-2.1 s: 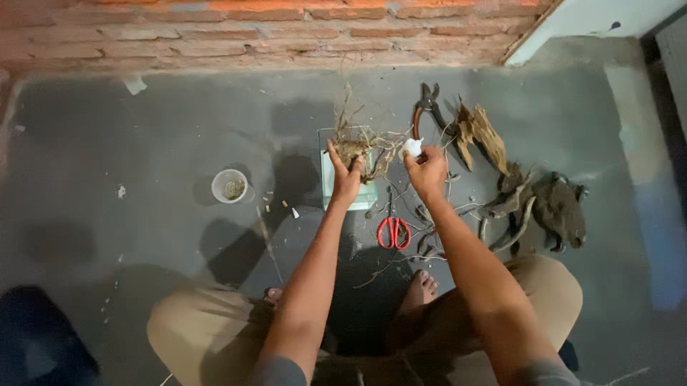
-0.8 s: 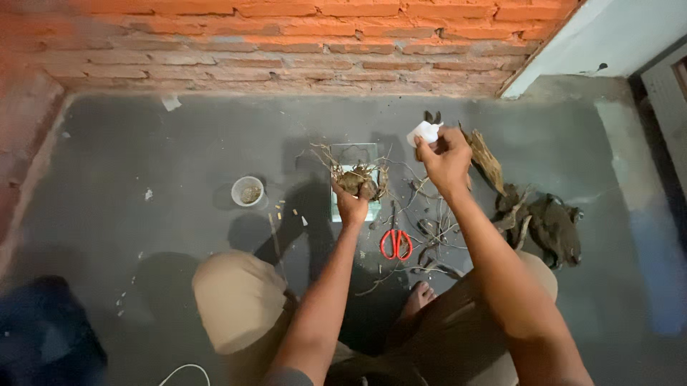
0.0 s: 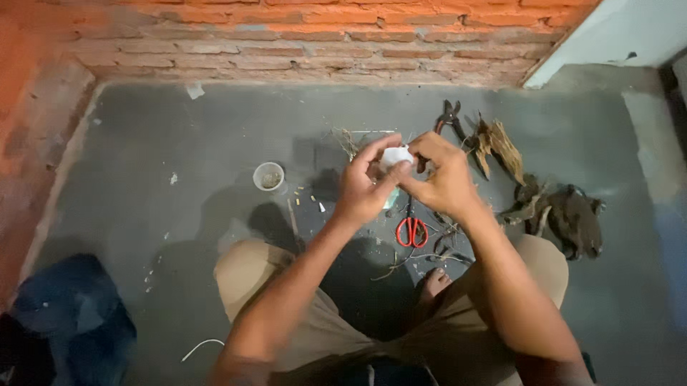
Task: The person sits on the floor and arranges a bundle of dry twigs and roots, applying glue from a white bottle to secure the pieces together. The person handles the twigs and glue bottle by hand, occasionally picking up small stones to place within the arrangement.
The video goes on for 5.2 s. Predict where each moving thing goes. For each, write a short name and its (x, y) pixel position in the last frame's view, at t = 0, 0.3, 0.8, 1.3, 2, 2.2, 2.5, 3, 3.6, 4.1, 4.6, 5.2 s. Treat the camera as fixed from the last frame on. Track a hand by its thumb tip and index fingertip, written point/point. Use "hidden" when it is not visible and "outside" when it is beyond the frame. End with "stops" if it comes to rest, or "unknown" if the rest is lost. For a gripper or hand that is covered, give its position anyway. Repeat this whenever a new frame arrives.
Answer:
small white glue bottle: (395, 158) (382, 156) (366, 185) (359, 189) (362, 192) (356, 190) (344, 181) (322, 171) (317, 184) (329, 182) (335, 179) (353, 182)
left hand: (409, 172)/(397, 143) (391, 169)/(381, 150) (398, 188)/(392, 184) (392, 190)/(388, 190) (391, 191)/(387, 192) (380, 187)/(379, 188) (377, 183)/(376, 185) (355, 169)/(353, 172) (348, 183)/(345, 185) (354, 186)/(353, 189) (365, 191)/(362, 193) (384, 195)/(371, 181)
right hand: (399, 163)/(405, 164) (404, 165)/(400, 157) (402, 188)/(406, 181) (395, 192)/(398, 181) (391, 190)/(396, 190) (401, 183)/(403, 186) (410, 171)/(410, 170) (350, 220)/(349, 223) (356, 190)/(355, 194) (361, 198)/(356, 195) (361, 192)/(361, 184) (374, 195)/(375, 190)

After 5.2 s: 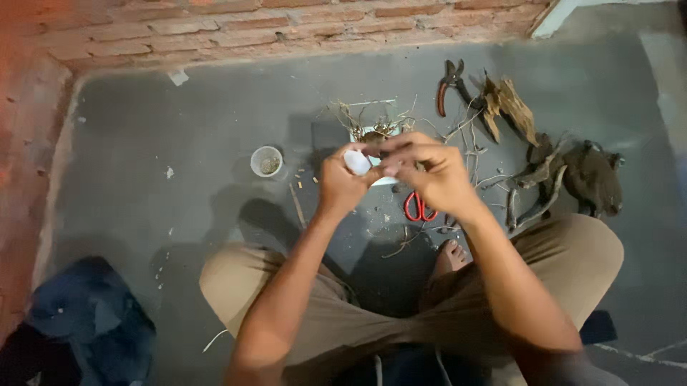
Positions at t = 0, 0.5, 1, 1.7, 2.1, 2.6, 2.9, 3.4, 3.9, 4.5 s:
twig and root arrangement on a stone base: (372, 135) (372, 135) (372, 135) (372, 135) (372, 135) (372, 135) (372, 135) (378, 142) (378, 142) (370, 107)
small white glue bottle: (356, 162) (382, 163) (469, 86) hidden hidden (413, 157) (413, 157) hidden hidden hidden
left hand: (392, 173)/(376, 158) (394, 184)/(381, 134) (383, 208)/(374, 178) (377, 202)/(367, 180) (374, 202)/(364, 183) (362, 173)/(340, 155) (369, 167)/(335, 139) (383, 163)/(361, 139) (384, 160)/(359, 150) (369, 127)/(350, 119)
right hand: (382, 175)/(382, 170) (384, 183)/(382, 188) (466, 95)/(457, 102) (406, 171)/(408, 161) (410, 163)/(411, 161) (424, 144)/(423, 144) (420, 149)/(419, 149) (413, 145)/(409, 150) (414, 154)/(413, 156) (413, 128)/(411, 129)

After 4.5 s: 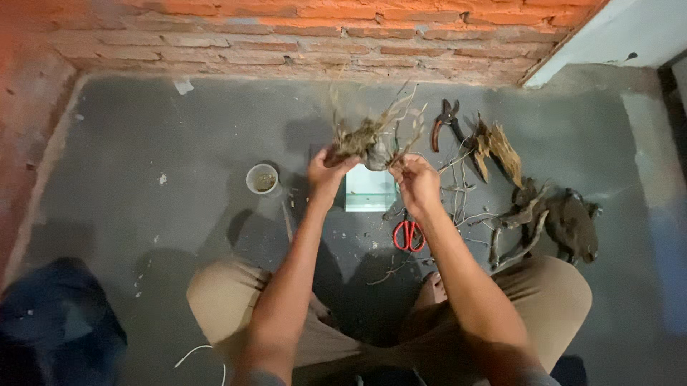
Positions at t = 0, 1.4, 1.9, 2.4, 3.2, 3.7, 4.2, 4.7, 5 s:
twig and root arrangement on a stone base: (367, 139) (338, 158) stops
left hand: (364, 157)/(346, 147) (314, 181)/(340, 165) (318, 178)/(346, 165) (312, 176)/(329, 167) stops
right hand: (406, 162)/(404, 162) (385, 190)/(384, 185) (378, 193)/(381, 191) (375, 198)/(378, 197) (376, 196)/(374, 194) (375, 195)/(386, 190) stops

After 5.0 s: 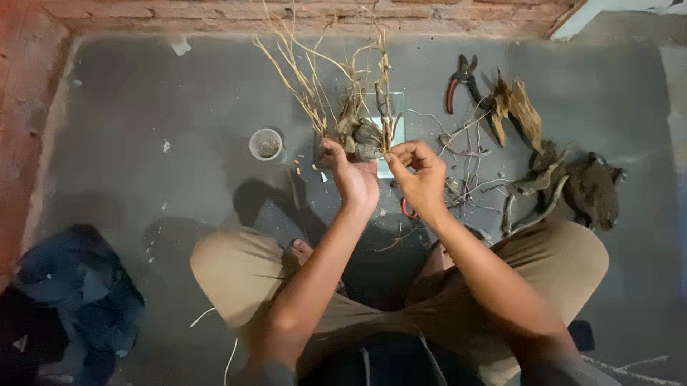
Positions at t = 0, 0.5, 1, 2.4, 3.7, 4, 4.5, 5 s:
twig and root arrangement on a stone base: (350, 120) (348, 121) (349, 119) (352, 127) (336, 114) (334, 124) (330, 124) (314, 121)
left hand: (325, 142)/(336, 138) (319, 143)/(328, 138) (323, 142)/(330, 136) (325, 145)/(341, 136) (310, 138)/(329, 124) (305, 140)/(327, 127) (302, 143)/(321, 134) (290, 139)/(308, 129)
right hand: (388, 157)/(396, 152) (387, 159)/(393, 153) (464, 113)/(458, 118) (403, 191)/(405, 191) (426, 136)/(423, 129) (407, 154)/(407, 152) (389, 219)/(395, 219) (361, 164)/(363, 162)

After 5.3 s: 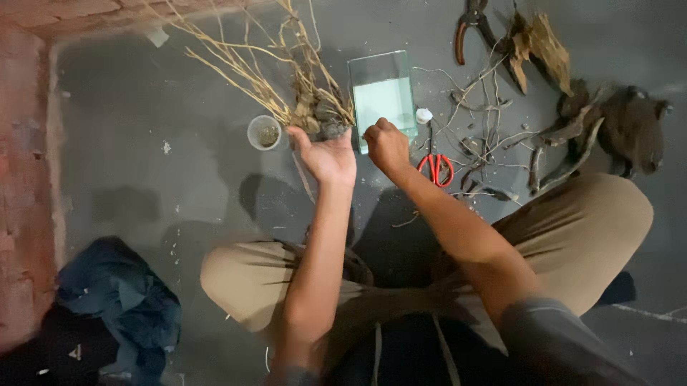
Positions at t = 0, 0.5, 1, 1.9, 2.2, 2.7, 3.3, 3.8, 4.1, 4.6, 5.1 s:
left hand: (284, 129)/(303, 115) (282, 131)/(302, 114) (282, 132)/(303, 115) (282, 129)/(301, 116) (291, 133)/(304, 115) (292, 126)/(312, 112) (300, 122)/(314, 107) (300, 121)/(313, 107) (296, 120)/(312, 105) (293, 134)/(307, 126) (284, 139)/(300, 115)
right hand: (364, 137)/(367, 138) (370, 130)/(372, 133) (371, 113)/(366, 109) (378, 102)/(373, 99) (408, 102)/(402, 99) (416, 155)/(416, 152) (425, 144)/(426, 142) (433, 127)/(438, 122) (436, 121)/(435, 117) (442, 128)/(445, 128) (397, 108)/(395, 106)

